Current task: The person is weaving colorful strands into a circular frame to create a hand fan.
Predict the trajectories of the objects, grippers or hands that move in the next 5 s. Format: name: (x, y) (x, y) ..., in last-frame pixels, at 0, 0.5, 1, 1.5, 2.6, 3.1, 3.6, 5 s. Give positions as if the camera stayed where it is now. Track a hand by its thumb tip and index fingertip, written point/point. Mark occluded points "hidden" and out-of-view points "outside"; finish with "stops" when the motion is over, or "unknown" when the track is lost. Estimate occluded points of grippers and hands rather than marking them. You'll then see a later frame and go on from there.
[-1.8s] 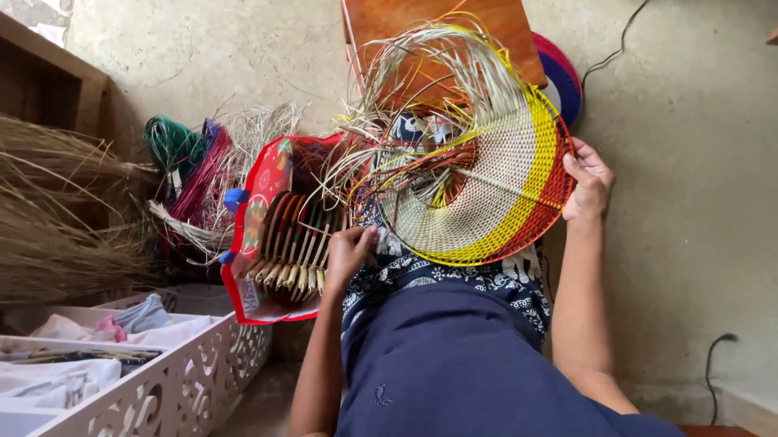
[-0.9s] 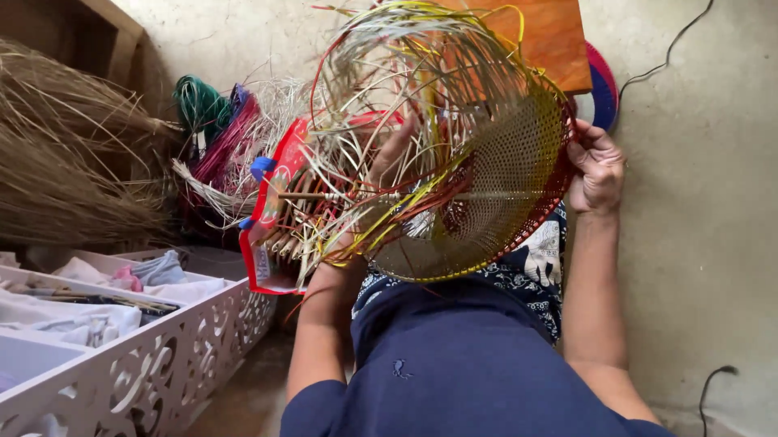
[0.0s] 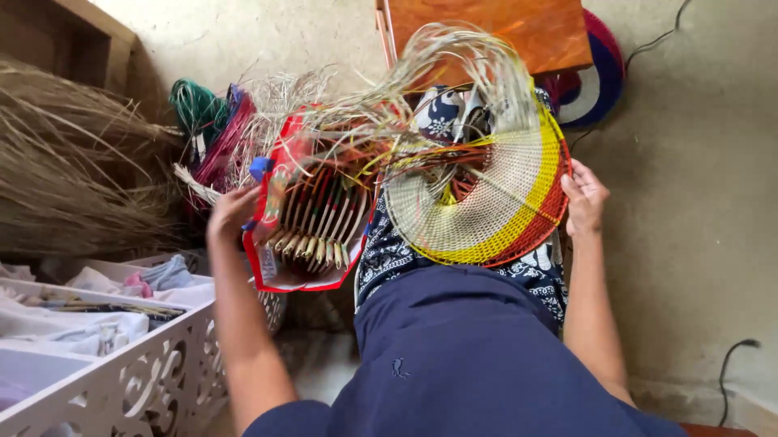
round woven straw fan with yellow and orange bands: (478, 180) (465, 182) (468, 183) (465, 171) (463, 172) (462, 176) (462, 175) (456, 167)
left hand: (253, 177)/(248, 174) (417, 146)/(427, 124) (462, 144)/(452, 147) (481, 121)/(466, 122) (469, 123)/(469, 123) (465, 140)/(464, 140) (511, 119)/(497, 125) (422, 107)/(411, 96)
right hand: (562, 174)/(569, 158) (551, 169)/(555, 148) (548, 172)/(553, 155) (508, 103)/(522, 77) (524, 38)/(525, 32) (516, 101)/(519, 97) (498, 99)/(496, 99) (510, 116)/(512, 115)

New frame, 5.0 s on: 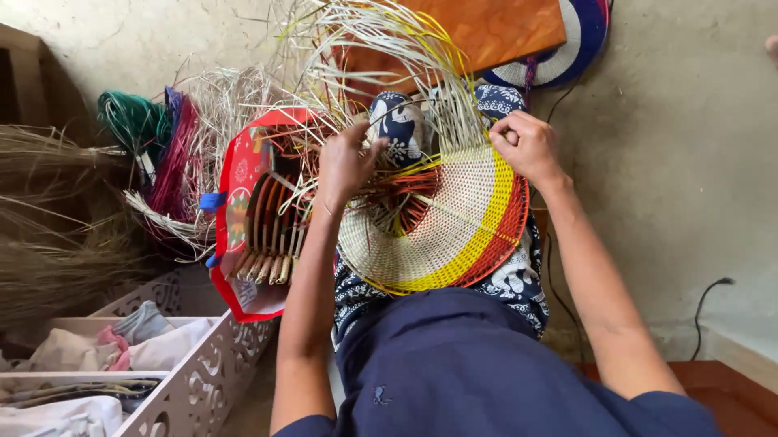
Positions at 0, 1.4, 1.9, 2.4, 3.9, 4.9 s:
long yellow straw strand: hidden (528, 125) (641, 116) (601, 136) (575, 81) (612, 246)
left hand: (387, 142)/(372, 126) (392, 157)/(371, 133) (389, 159)/(372, 134) (415, 139)/(399, 123) (472, 114)/(471, 102) (490, 120)/(474, 108)
right hand: (490, 136)/(493, 134) (543, 116)/(539, 119) (708, 66)/(728, 35) (518, 129)/(523, 126) (514, 75)/(502, 81) (517, 44)/(498, 51)

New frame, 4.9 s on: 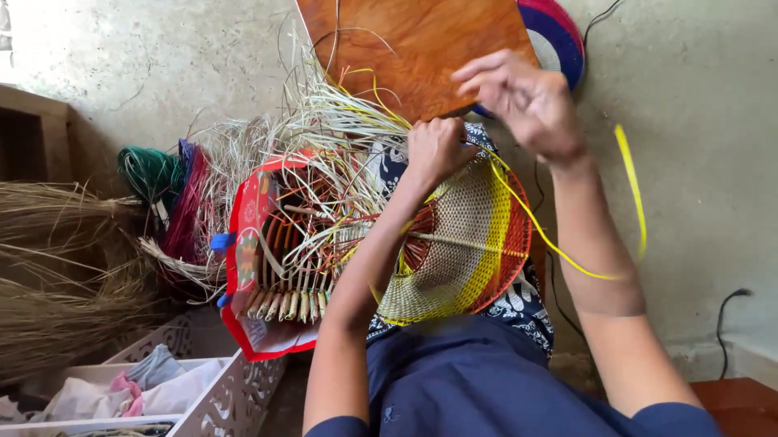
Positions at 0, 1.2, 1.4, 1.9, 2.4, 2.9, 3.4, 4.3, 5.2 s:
long yellow straw strand: (583, 269) (572, 329) (553, 328) (537, 268) (560, 313) (394, 230) (467, 41) (460, 135) (532, 141)
left hand: (472, 152)/(456, 142) (468, 152)/(455, 146) (469, 152)/(456, 147) (464, 154)/(455, 141) (461, 152)/(443, 151) (459, 149)/(454, 128) (480, 169)/(474, 147) (471, 158)/(464, 141) (463, 157)/(462, 135)
right hand: (475, 91)/(459, 97) (466, 159)/(461, 157) (475, 114)/(476, 102) (492, 105)/(485, 108) (407, 177)/(391, 154) (468, 140)/(468, 141) (444, 46)/(448, 38) (464, 134)/(462, 145) (471, 132)/(470, 138)

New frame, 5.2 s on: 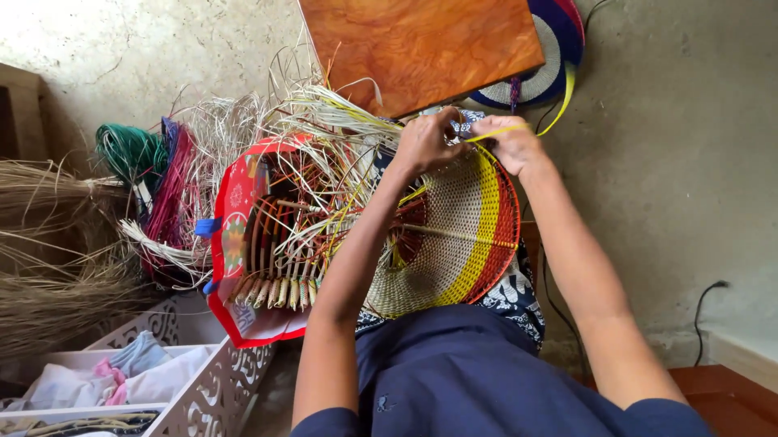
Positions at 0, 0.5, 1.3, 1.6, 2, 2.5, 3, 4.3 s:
long yellow straw strand: (535, 131) (497, 38) (473, 130) (526, 28) (443, 118) (498, 101) (455, 72) (428, 52)
left hand: (464, 146)/(463, 123) (476, 136)/(458, 139) (462, 139)/(458, 127) (470, 136)/(460, 142) (451, 145)/(441, 136) (463, 137)/(453, 138) (460, 138)/(438, 135) (485, 159)/(468, 142)
right hand: (473, 120)/(472, 126) (476, 78)/(473, 71) (477, 121)/(474, 131) (531, 50)/(510, 69) (466, 118)/(471, 126) (517, 63)/(505, 65) (447, 121)/(448, 114) (412, 94)/(416, 87)

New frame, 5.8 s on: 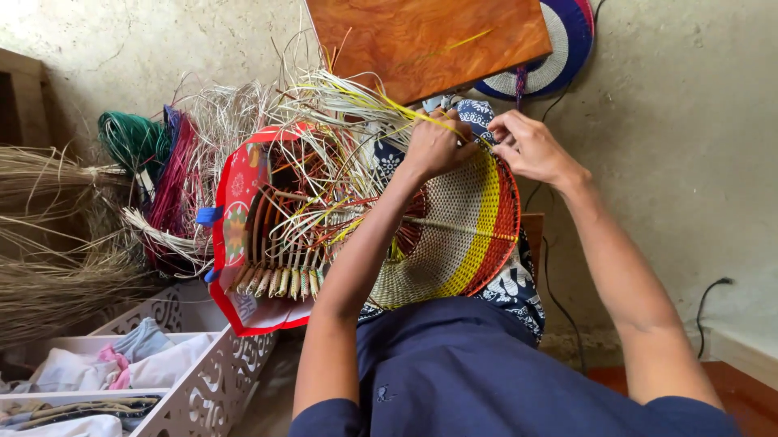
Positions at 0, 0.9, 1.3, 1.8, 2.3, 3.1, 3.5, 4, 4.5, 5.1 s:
long yellow straw strand: (444, 124) (450, 135) (445, 136) (447, 131) (463, 133) (490, 132) (501, 130) (508, 119) (517, 116) (541, 118)
right hand: (496, 147)/(489, 128) (484, 142)/(477, 134) (482, 137)/(482, 135) (479, 134)/(477, 137) (485, 129)/(483, 145) (484, 127)/(481, 128) (490, 123)/(481, 141) (495, 112)/(487, 123) (546, 81)/(534, 79) (644, 62)/(605, 57)

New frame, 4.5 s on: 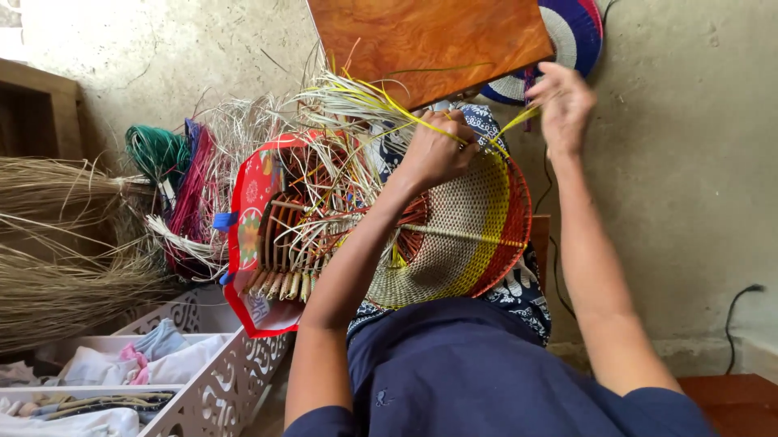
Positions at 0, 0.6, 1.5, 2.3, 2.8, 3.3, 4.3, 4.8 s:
long yellow straw strand: (517, 119) (541, 121) (456, 307) (472, 271) (472, 285) (440, 272) (511, 81) (569, 63)
left hand: (472, 145)/(469, 146) (472, 150)/(465, 151) (477, 146)/(468, 136) (449, 146)/(449, 117) (484, 137)/(476, 136) (490, 146)/(468, 136) (476, 138)/(469, 130) (490, 140)/(479, 134)
right hand: (544, 85)/(532, 82) (641, 63)/(603, 60) (473, 182)/(464, 183) (494, 153)/(489, 145) (505, 155)/(503, 131) (501, 152)/(501, 129) (490, 108)/(492, 113) (582, 31)/(591, 43)

